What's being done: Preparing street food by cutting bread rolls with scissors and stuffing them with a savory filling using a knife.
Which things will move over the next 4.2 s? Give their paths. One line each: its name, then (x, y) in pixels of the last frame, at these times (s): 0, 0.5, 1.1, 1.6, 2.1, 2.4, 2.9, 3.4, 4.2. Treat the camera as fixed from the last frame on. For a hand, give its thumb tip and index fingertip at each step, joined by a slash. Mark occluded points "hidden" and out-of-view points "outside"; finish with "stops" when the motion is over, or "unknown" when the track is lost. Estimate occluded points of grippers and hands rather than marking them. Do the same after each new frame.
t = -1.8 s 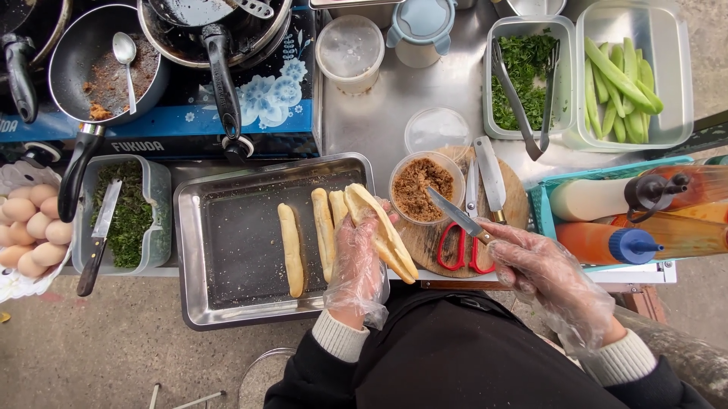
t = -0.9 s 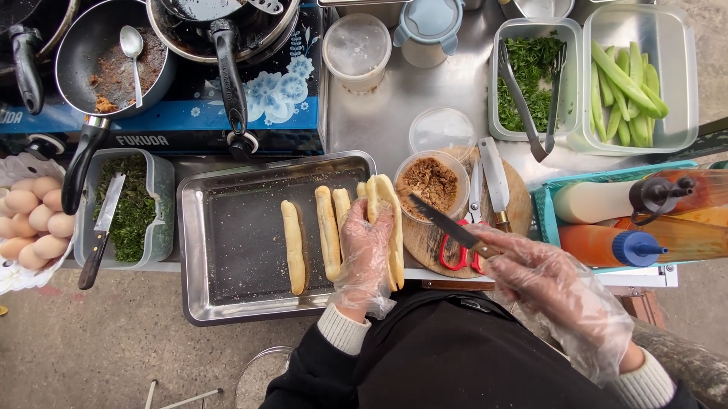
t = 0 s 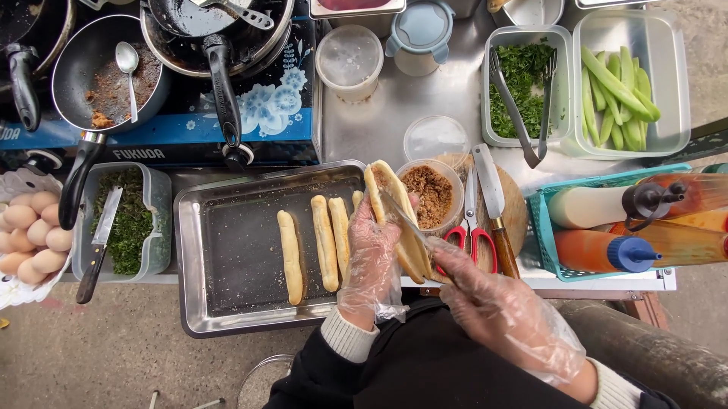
split bread roll: (397, 220) (383, 207) (381, 236) (386, 240) (389, 239) (390, 239) (381, 238) (385, 221) (359, 213)
narrow knife with wooden handle: (416, 233) (421, 247) (460, 227) (446, 233) (453, 224) (449, 223) (455, 240) (421, 234) (419, 263)
left hand: (412, 209)/(401, 186) (376, 211)/(364, 171) (383, 224)/(374, 204) (392, 232)/(379, 207) (393, 234)/(380, 209) (403, 229)/(386, 204) (389, 232)/(381, 207) (393, 220)/(379, 186) (348, 197)/(347, 175)
right hand: (445, 298)/(436, 248) (445, 300)/(425, 245) (487, 245)/(464, 220) (492, 257)/(465, 234) (481, 247)/(456, 217) (475, 243)/(456, 225) (504, 276)/(473, 251) (459, 289)/(435, 240) (455, 307)/(429, 262)

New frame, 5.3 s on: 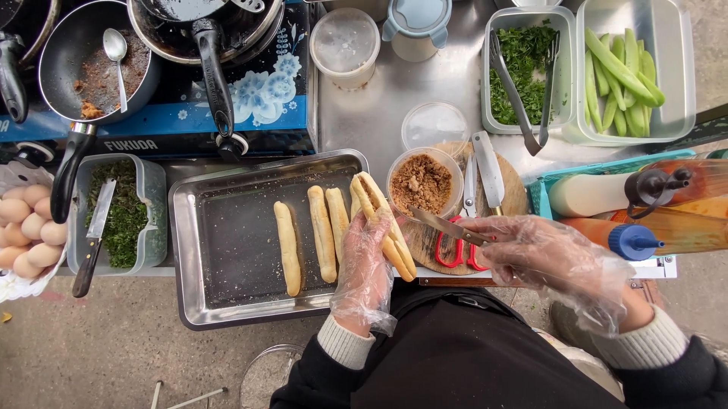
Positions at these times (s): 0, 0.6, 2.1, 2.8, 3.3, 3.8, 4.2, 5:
split bread roll: (383, 225) (397, 222) (376, 170) (359, 161) (351, 170) (350, 200) (382, 217) (355, 187)
narrow knife with wooden handle: (450, 228) (443, 203) (412, 212) (442, 247) (421, 253) (458, 217) (447, 214) (439, 234)
left hand: (385, 210)/(385, 194) (390, 206)/(395, 195) (421, 199)/(397, 175) (397, 198)/(374, 166) (358, 187)/(363, 164) (353, 195)/(359, 187) (380, 207)/(386, 192) (352, 178)/(356, 166)
right hand: (477, 251)/(454, 225) (463, 255)/(449, 250) (485, 269)/(452, 249) (460, 291)/(443, 238) (443, 297)/(425, 249) (489, 244)/(482, 239) (471, 232)/(458, 207) (496, 257)/(466, 237)

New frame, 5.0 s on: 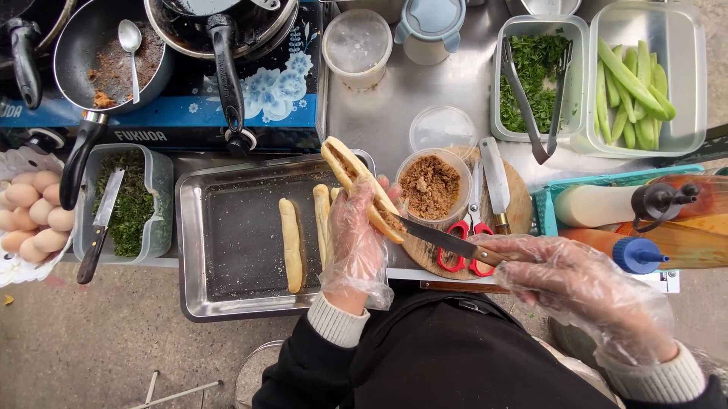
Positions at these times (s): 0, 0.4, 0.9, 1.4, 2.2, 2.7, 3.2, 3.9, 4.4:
split bread roll: (364, 190) (359, 169) (361, 161) (359, 161) (394, 126) outside outside outside outside
split bread roll: (364, 226) (364, 226) (364, 226) (364, 226) (364, 226) (364, 226) (364, 226) (364, 226) (412, 251)
narrow knife with wooden handle: (446, 241) (436, 228) (453, 237) (443, 239) (460, 225) (507, 226) (525, 236) (475, 210) (441, 193)
left hand: (361, 181)/(365, 168) (354, 165)/(361, 156) (355, 157)/(363, 148) (354, 157)/(355, 143) (400, 149)/(394, 125) outside outside (365, 221)/(355, 200) (407, 218)/(420, 208)
right hand: (502, 267)/(472, 245) (471, 284)/(459, 234) (479, 281)/(464, 237) (472, 281)/(457, 239) (494, 281)/(477, 234) (525, 294)/(522, 252) (536, 298)/(539, 261) (508, 265)/(495, 231) (435, 242)/(429, 245)

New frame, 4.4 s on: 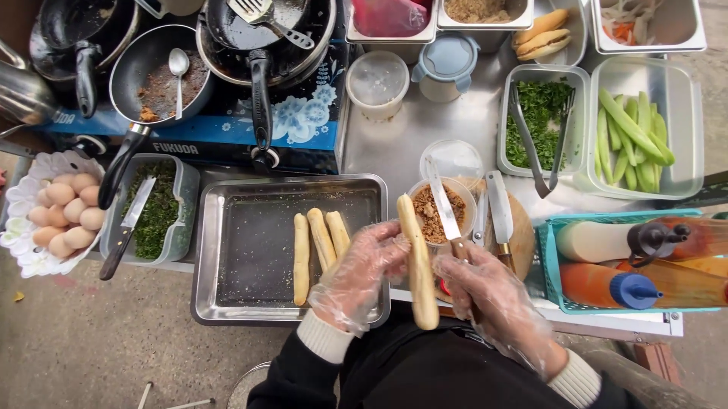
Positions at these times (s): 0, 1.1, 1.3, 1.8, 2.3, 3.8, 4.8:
split bread roll: (417, 261) (431, 268) (427, 272) (419, 275) (390, 266) (402, 244) (396, 242)
narrow knife with wooden handle: (447, 216) (456, 210) (463, 214) (445, 212) (476, 218) (466, 242) (481, 236)
left hand: (415, 236)/(427, 228) (432, 260)/(411, 214) (418, 263)/(411, 213) (428, 232)/(445, 243) (390, 246)/(403, 245) (401, 224)/(410, 217) (392, 225)/(396, 210)
right hand: (440, 261)/(434, 264) (425, 264)/(437, 260) (440, 262)/(454, 261) (431, 267)/(442, 265) (495, 264)/(489, 255) (501, 256)/(492, 242) (511, 261)/(497, 258)

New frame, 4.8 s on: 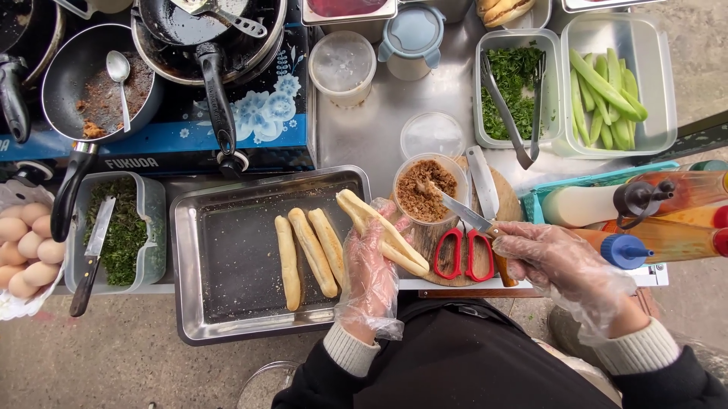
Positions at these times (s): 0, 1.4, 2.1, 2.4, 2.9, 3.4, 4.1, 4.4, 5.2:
split bread roll: (382, 233) (384, 233) (388, 230) (394, 230) (397, 221) (391, 226) (413, 228) (387, 234) (394, 223)
narrow knife with wooden handle: (468, 215) (466, 214) (423, 225) (428, 218) (418, 241) (444, 278) (448, 192) (449, 204) (458, 220)
left hand: (376, 217)/(378, 199) (379, 217)/(381, 202) (389, 211)/(389, 206) (379, 207)/(397, 197) (384, 204)/(397, 184) (360, 196)/(369, 183) (433, 251)/(414, 200) (404, 236)/(387, 218) (411, 225)/(401, 205)
right hand: (501, 237)/(486, 235) (500, 240)/(484, 234) (464, 254)/(447, 238) (457, 254)/(448, 236) (446, 278)/(421, 247) (449, 300)/(432, 260) (441, 247)/(445, 248) (480, 247)/(471, 229) (481, 237)/(465, 229)

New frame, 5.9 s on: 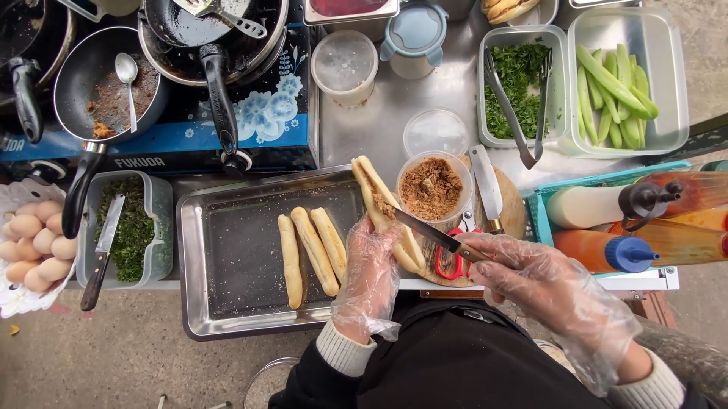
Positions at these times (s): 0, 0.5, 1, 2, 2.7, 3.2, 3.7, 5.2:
split bread roll: (387, 215) (392, 205) (383, 193) (399, 237) (396, 233) (386, 223) stops
narrow knife with wooden handle: (432, 234) (418, 224) (441, 251) (462, 215) (467, 224) (461, 228) (453, 228) (462, 214)
left hand: (399, 223)/(395, 200) (418, 225)/(397, 183) (403, 224)/(377, 167) (410, 233)/(403, 212) (407, 228)/(394, 205) (388, 214)/(388, 200) (384, 212)/(384, 196) (382, 209)/(387, 195)
right hand: (482, 267)/(463, 247) (492, 268)/(467, 245) (468, 305)/(456, 249) (484, 229)/(468, 218) (488, 241)/(470, 225) (501, 249)/(477, 234) (485, 256)/(464, 226) (478, 232)/(465, 220)

